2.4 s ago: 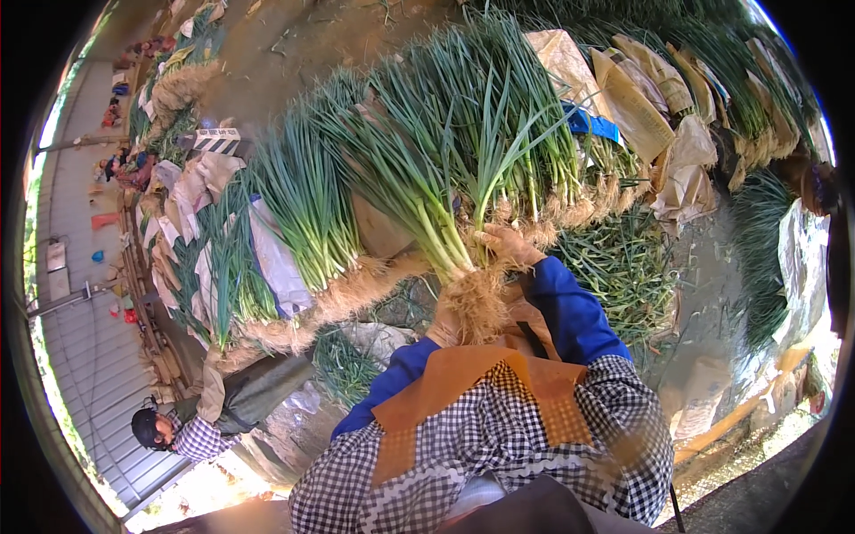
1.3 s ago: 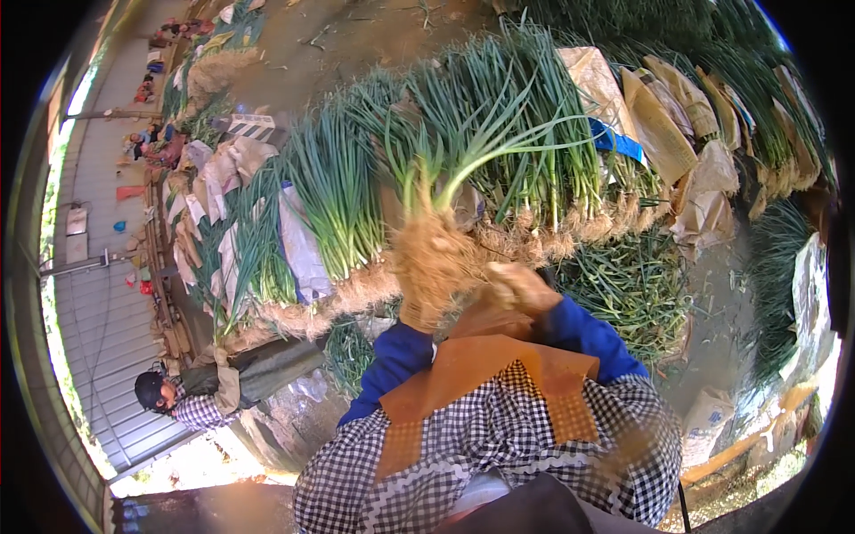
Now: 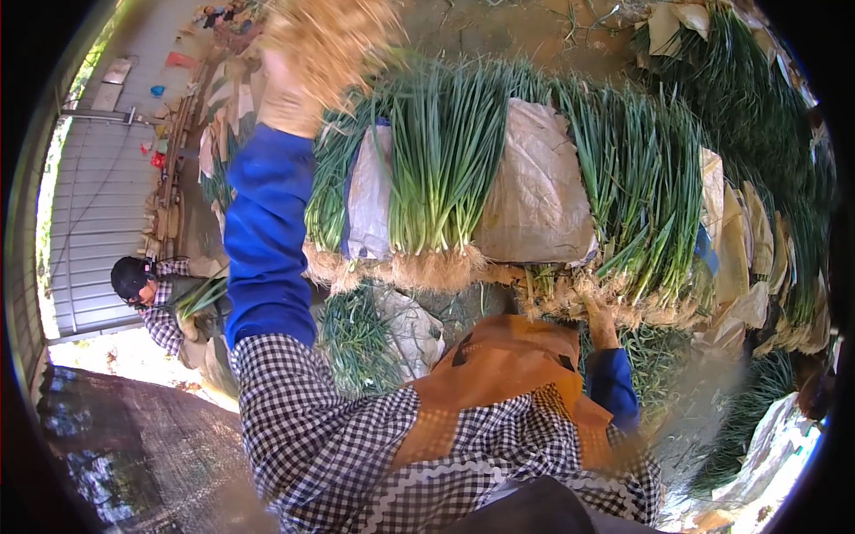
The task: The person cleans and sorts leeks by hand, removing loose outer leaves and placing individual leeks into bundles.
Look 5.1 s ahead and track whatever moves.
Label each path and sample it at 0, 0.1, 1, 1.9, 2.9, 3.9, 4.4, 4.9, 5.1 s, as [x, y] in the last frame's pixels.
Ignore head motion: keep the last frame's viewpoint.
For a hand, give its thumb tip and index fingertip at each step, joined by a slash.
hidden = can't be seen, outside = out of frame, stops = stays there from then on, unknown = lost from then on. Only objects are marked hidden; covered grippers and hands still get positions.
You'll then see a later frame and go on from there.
bunch of leeks with roots: [334, 29] [385, 42] [463, 180] [481, 163] hidden hidden hidden hidden hidden
left hand: [300, 21]/outside [343, 71]/[386, 50] [454, 257]/[440, 236] [590, 328]/[595, 316] [588, 309]/[593, 320] [602, 321]/[595, 337] [596, 310]/[599, 327] [597, 310]/[600, 316] [589, 310]/[591, 308]
right hand: [586, 296]/[576, 299] [584, 300]/[575, 303] [626, 324]/[625, 316] [612, 299]/[613, 298] [622, 344]/[620, 332] [633, 291]/[615, 285] [620, 298]/[620, 288] [627, 353]/[624, 343] [607, 318]/[606, 312]

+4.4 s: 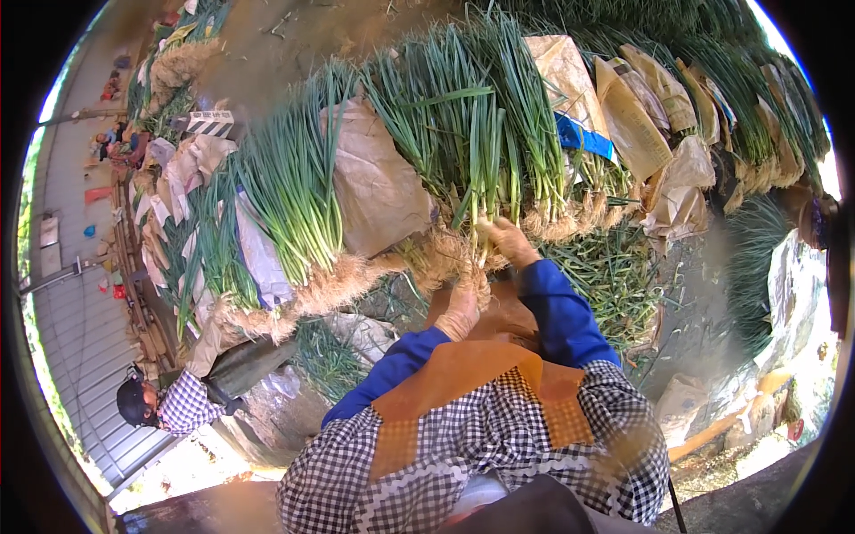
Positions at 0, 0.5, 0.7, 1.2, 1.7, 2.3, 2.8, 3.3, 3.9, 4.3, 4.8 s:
bunch of leeks with roots: [481, 187] [483, 184] [477, 186] [479, 180] [484, 191] [475, 187] [463, 179] [460, 192] [483, 196] [465, 187] [412, 163]
loose outer leek leaf: hidden hidden hidden hidden hidden hidden hidden hidden [519, 222] [604, 234] hidden
left hand: [466, 262]/[477, 277] [470, 260]/[479, 264] [468, 263]/[472, 259] [476, 267]/[475, 259] [472, 268]/[472, 258] [469, 277]/[473, 259] [462, 261]/[476, 262] [470, 266]/[476, 265] [491, 270]/[499, 268] [480, 255]/[487, 253] [435, 254]/[445, 242]
right hand: [488, 237]/[488, 226] [534, 285]/[527, 276] [478, 265]/[477, 259] [483, 238]/[483, 231] [486, 291]/[493, 295] [477, 300]/[481, 295] [491, 249]/[487, 245] [508, 211]/[522, 212] [509, 248]/[504, 253] [580, 283]/[576, 289] [547, 201]/[555, 204]

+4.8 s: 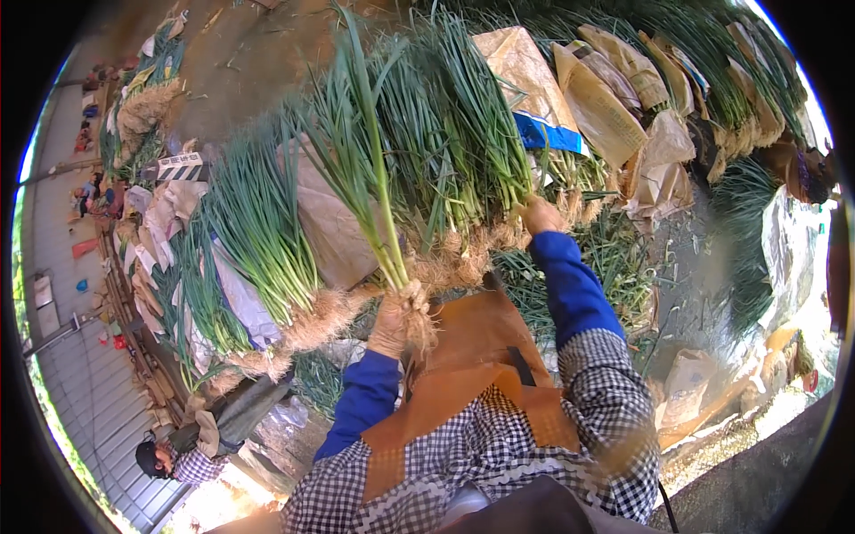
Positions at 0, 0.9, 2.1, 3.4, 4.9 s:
bunch of leeks with roots: [370, 194] [415, 218] [431, 217] [433, 206] [426, 226]
left hand: [406, 286]/[415, 271] [465, 291]/[466, 288] [457, 291]/[461, 288] [451, 281]/[456, 279] [452, 296]/[461, 294]
right hand: [522, 207]/[531, 208] [463, 245]/[463, 254] [499, 266]/[498, 260] [469, 258]/[462, 247] [467, 242]/[455, 249]

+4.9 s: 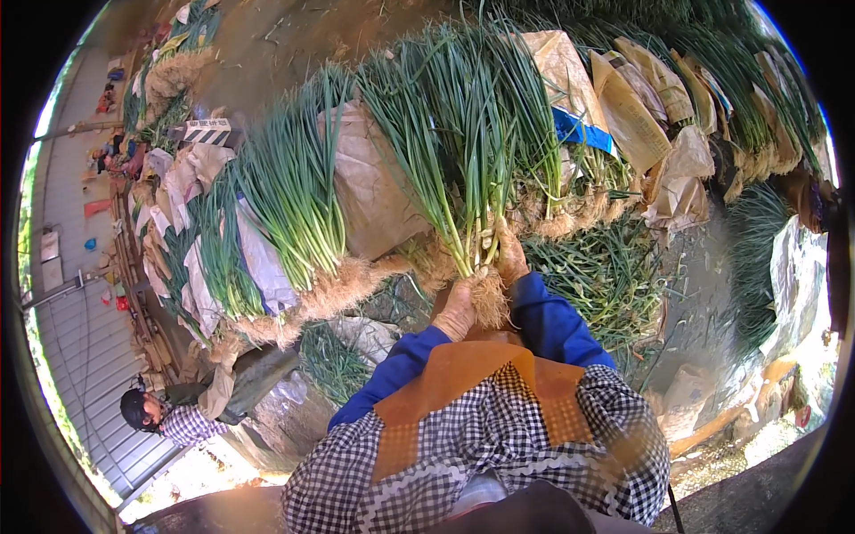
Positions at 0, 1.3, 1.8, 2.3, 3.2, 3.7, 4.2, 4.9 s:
bunch of leeks with roots: [462, 200] [449, 197] [469, 204] [461, 204] [465, 192] [465, 188] [435, 191] [429, 187]
left hand: [481, 271]/[489, 270] [463, 264]/[467, 259] [484, 275]/[494, 281] [478, 277]/[483, 275] [476, 259]/[479, 253] [467, 258]/[476, 255] [449, 265]/[466, 257] [426, 275]/[440, 263]
right hand: [500, 219]/[487, 225] [521, 274]/[521, 280] [477, 300]/[492, 304] [504, 241]/[505, 238] [503, 257]/[501, 250] [516, 265]/[519, 260] [473, 245]/[481, 241] [612, 245]/[611, 252]

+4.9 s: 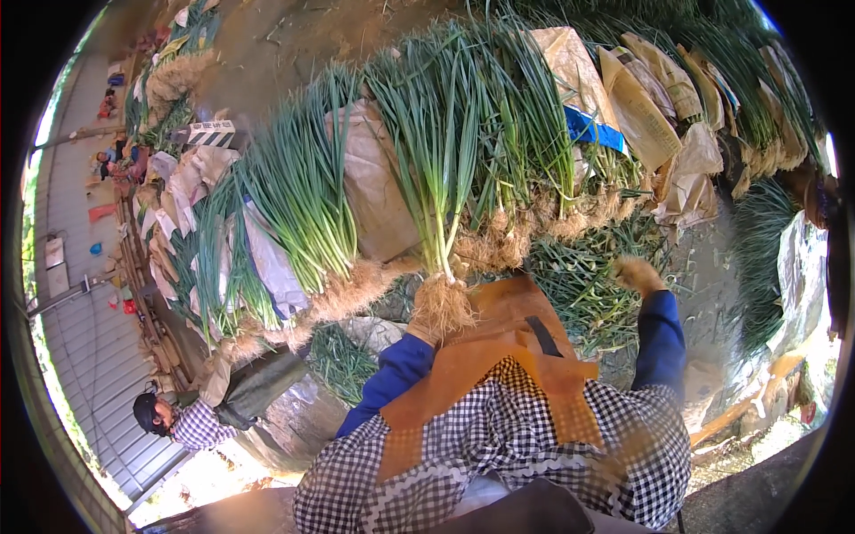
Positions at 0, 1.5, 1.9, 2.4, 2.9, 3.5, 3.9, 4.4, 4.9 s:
bunch of leeks with roots: [436, 194] [450, 201] [451, 202] [446, 195] [440, 192] [440, 194] [443, 195] [438, 203] [450, 200]
left hand: [437, 282]/[450, 269] [483, 269]/[490, 262] [489, 266]/[495, 262] [464, 260]/[482, 254] [456, 259]/[469, 247] [450, 258]/[467, 251] [458, 262]/[469, 256] [463, 272]/[463, 266] [474, 276]/[475, 269]
right hand: [620, 243]/[619, 249] [514, 220]/[519, 221] [509, 232]/[516, 238] [538, 238]/[533, 234] [504, 251]/[507, 263] [512, 264]/[513, 280] [484, 265]/[480, 258] [545, 230]/[553, 227] [560, 259]/[567, 269]

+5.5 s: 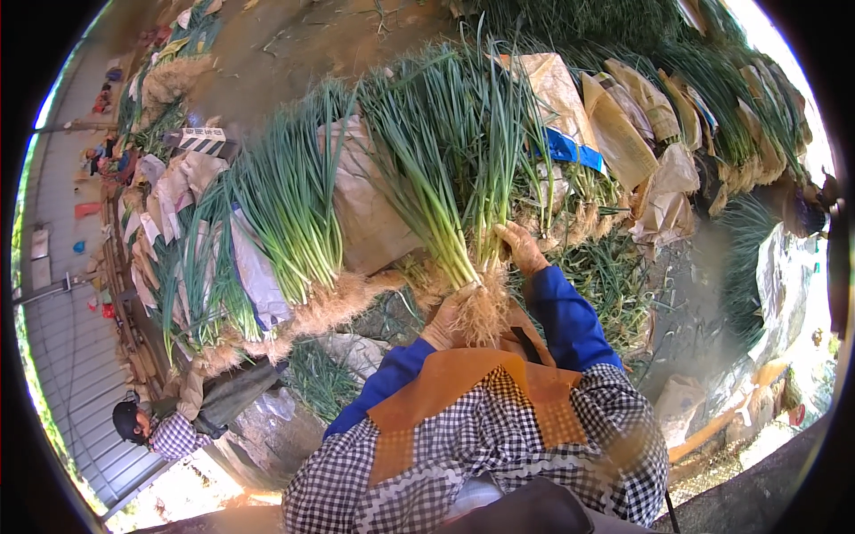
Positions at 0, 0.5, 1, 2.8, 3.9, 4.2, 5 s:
bunch of leeks with roots: [446, 214] [457, 216] [444, 213] [433, 216] [409, 195] [416, 215] [433, 221]
single thin leek: [548, 174] [548, 174] [548, 174] [548, 174] [545, 168] [538, 197] [522, 206]
left hand: [473, 288]/[485, 286] [479, 284]/[483, 280] [457, 285]/[470, 283] [446, 278]/[465, 272] [429, 288]/[448, 260] [452, 301]/[458, 280] [488, 298]/[492, 288]
right hand: [497, 227]/[491, 236] [487, 284]/[492, 286] [514, 258]/[510, 264] [506, 251]/[509, 274] [536, 222]/[546, 222] [531, 240]/[529, 248] [524, 238]/[519, 238]

